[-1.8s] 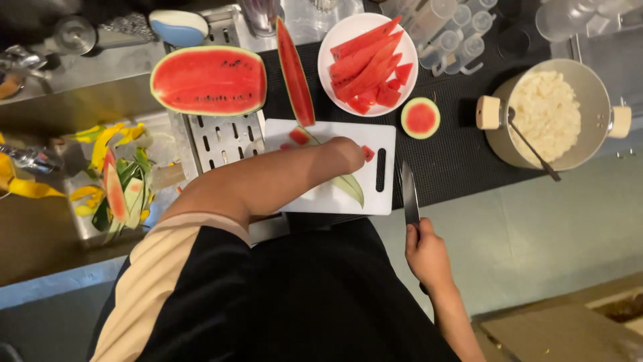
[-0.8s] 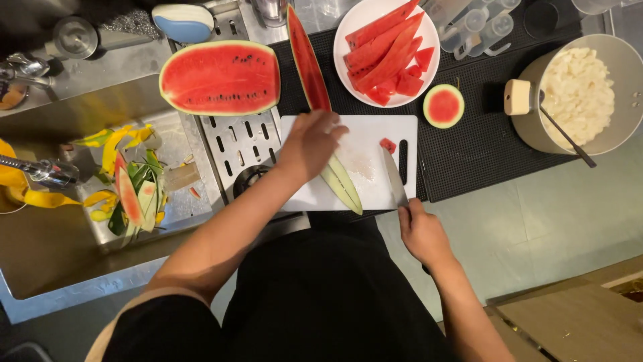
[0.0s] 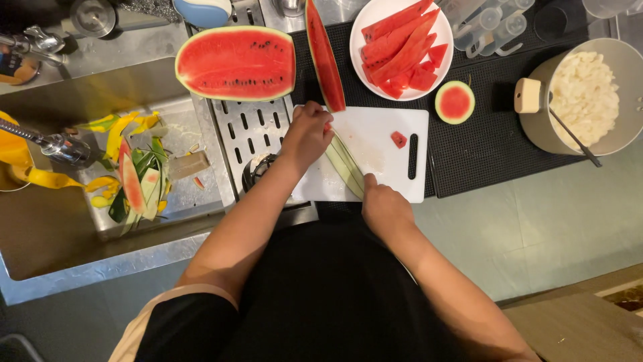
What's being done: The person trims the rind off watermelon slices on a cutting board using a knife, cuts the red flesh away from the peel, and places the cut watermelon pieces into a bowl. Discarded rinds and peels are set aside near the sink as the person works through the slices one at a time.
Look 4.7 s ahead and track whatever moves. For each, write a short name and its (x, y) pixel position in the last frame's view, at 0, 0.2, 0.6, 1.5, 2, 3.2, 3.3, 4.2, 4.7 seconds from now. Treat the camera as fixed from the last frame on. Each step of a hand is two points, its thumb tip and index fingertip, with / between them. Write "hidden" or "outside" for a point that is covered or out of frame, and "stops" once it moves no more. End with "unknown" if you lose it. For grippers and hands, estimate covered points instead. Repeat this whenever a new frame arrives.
kitchen knife: (354, 165) (354, 165) (353, 162) (349, 158) (353, 163) (383, 205) (389, 204) (352, 153) (351, 157)
left hand: (330, 134)/(330, 123) (327, 129)/(329, 116) (330, 136)/(327, 115) (329, 136)/(327, 118) (328, 134)/(326, 116) (326, 132)/(323, 115) (324, 130)/(320, 112) (332, 162)/(332, 139) (331, 161)/(329, 137)
right hand: (373, 196)/(374, 187) (375, 196)/(374, 186) (373, 193)/(373, 183) (368, 190)/(368, 184) (373, 198)/(374, 193) (408, 240)/(406, 229) (410, 236)/(412, 232) (375, 189)/(374, 176) (373, 191)/(371, 173)

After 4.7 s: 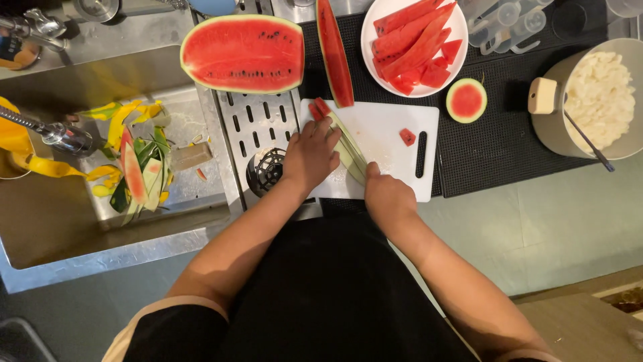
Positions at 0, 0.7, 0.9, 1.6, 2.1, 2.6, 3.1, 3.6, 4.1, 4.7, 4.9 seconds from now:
kitchen knife: (357, 151) (354, 149) (355, 148) (360, 158) (364, 166) (389, 202) (368, 163) (361, 157) (360, 158) (361, 161) (363, 167)
left hand: (336, 154)/(335, 130) (335, 156)/(337, 131) (335, 157)/(337, 131) (345, 159)/(336, 130) (348, 155)/(335, 128) (345, 155)/(334, 130) (337, 156)/(343, 142) stops
right hand: (379, 187)/(377, 169) (375, 183)/(374, 176) (375, 183)/(375, 175) (384, 198)/(385, 191) (388, 204)/(389, 198) (419, 243)/(415, 231) (392, 199)/(390, 189) (383, 192)/(382, 183) (384, 193)/(382, 185) (380, 196)/(381, 191) (386, 206)/(387, 199)

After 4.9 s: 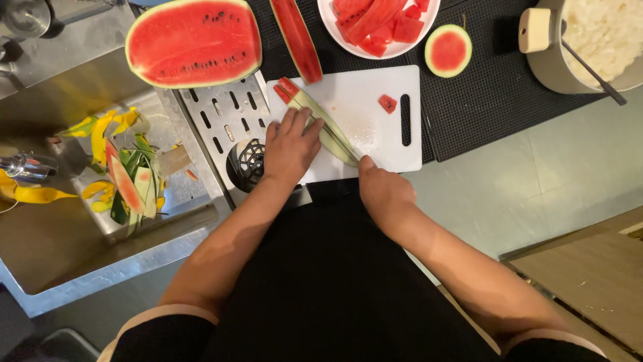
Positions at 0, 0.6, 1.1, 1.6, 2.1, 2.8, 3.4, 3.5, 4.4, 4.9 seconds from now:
kitchen knife: (345, 145) (357, 157) (387, 185) (373, 163) (355, 151) (350, 151) (350, 149) (351, 151) (394, 197) (377, 153)
left hand: (316, 140)/(320, 120) (332, 141)/(319, 120) (332, 140)/(318, 119) (327, 149)/(328, 133) (327, 151)/(332, 132) (327, 151)/(331, 132) (327, 152)/(331, 134) (327, 152)/(331, 132) (326, 151)/(328, 134) (284, 98)/(270, 60)
right hand: (375, 182)/(375, 174) (385, 194)/(385, 185) (422, 222)/(418, 211) (401, 196)/(402, 193) (383, 186)/(382, 177) (381, 185)/(379, 178) (379, 185)/(379, 177) (381, 186)/(381, 178) (425, 232)/(421, 225) (396, 187)/(406, 185)

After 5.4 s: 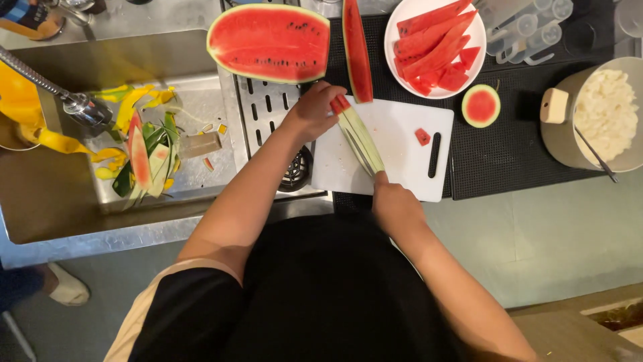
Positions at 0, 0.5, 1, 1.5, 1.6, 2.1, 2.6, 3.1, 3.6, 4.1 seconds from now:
kitchen knife: (366, 157) (364, 152) (363, 151) (361, 150) (360, 149) (357, 149) (356, 147) (360, 158) (362, 157) (365, 165)
right hand: (382, 192)/(384, 185) (382, 189)/(382, 179) (383, 186)/(383, 172) (381, 186)/(380, 170) (378, 186)/(377, 175) (376, 184)/(375, 173) (370, 182)/(372, 176) (378, 197)/(379, 187) (378, 192)/(379, 180) (385, 202)/(385, 189)

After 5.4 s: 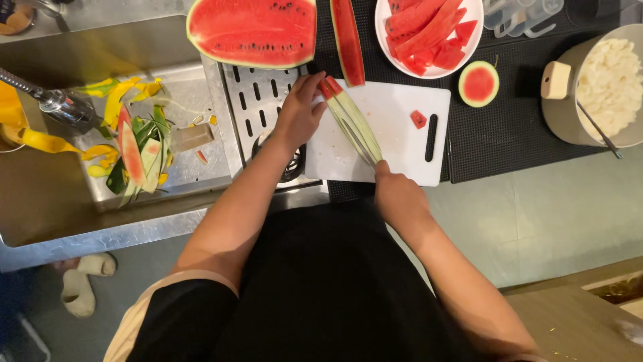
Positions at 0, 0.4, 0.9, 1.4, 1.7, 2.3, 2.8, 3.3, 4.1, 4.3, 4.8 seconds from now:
kitchen knife: (364, 147) (359, 140) (358, 139) (358, 139) (357, 138) (356, 139) (354, 141) (352, 139) (356, 149) (360, 156) (362, 158)
left hand: (323, 103)/(324, 72) (325, 105)/(323, 75) (325, 104)/(323, 74) (330, 105)/(323, 75) (331, 104)/(324, 75) (332, 105)/(323, 76) (331, 105)/(323, 77) (334, 107)/(324, 77) (332, 105)/(322, 73) (333, 104)/(323, 70) (344, 123)/(338, 81)
right hand: (385, 184)/(386, 175) (379, 181)/(380, 162) (380, 177)/(379, 164) (377, 175)/(377, 164) (376, 174)/(376, 164) (375, 173)/(375, 166) (374, 176)/(373, 165) (373, 175)/(371, 167) (379, 185)/(378, 172) (383, 195)/(382, 178) (384, 195)/(383, 185)

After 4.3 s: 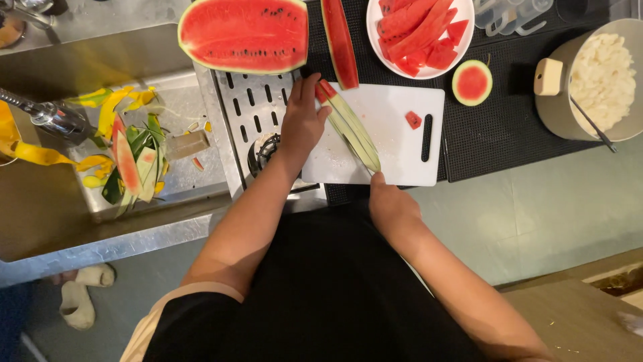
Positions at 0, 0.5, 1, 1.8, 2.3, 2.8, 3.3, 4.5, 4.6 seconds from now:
kitchen knife: (360, 159) (362, 161) (366, 167) (384, 188) (363, 150) (360, 147) (360, 146) (354, 152) (356, 153)
left hand: (331, 108)/(319, 75) (342, 127)/(334, 85) (341, 128)/(333, 85) (332, 119)/(325, 81) (327, 118)/(318, 81) (327, 119)/(319, 80) (327, 118)/(320, 80) (333, 114)/(319, 74) (333, 114)/(319, 74)
right hand: (384, 197)/(383, 180) (385, 197)/(383, 187) (391, 204)/(389, 187) (400, 220)/(406, 220) (382, 182)/(386, 179) (385, 184)/(383, 174) (383, 188)/(382, 174) stops

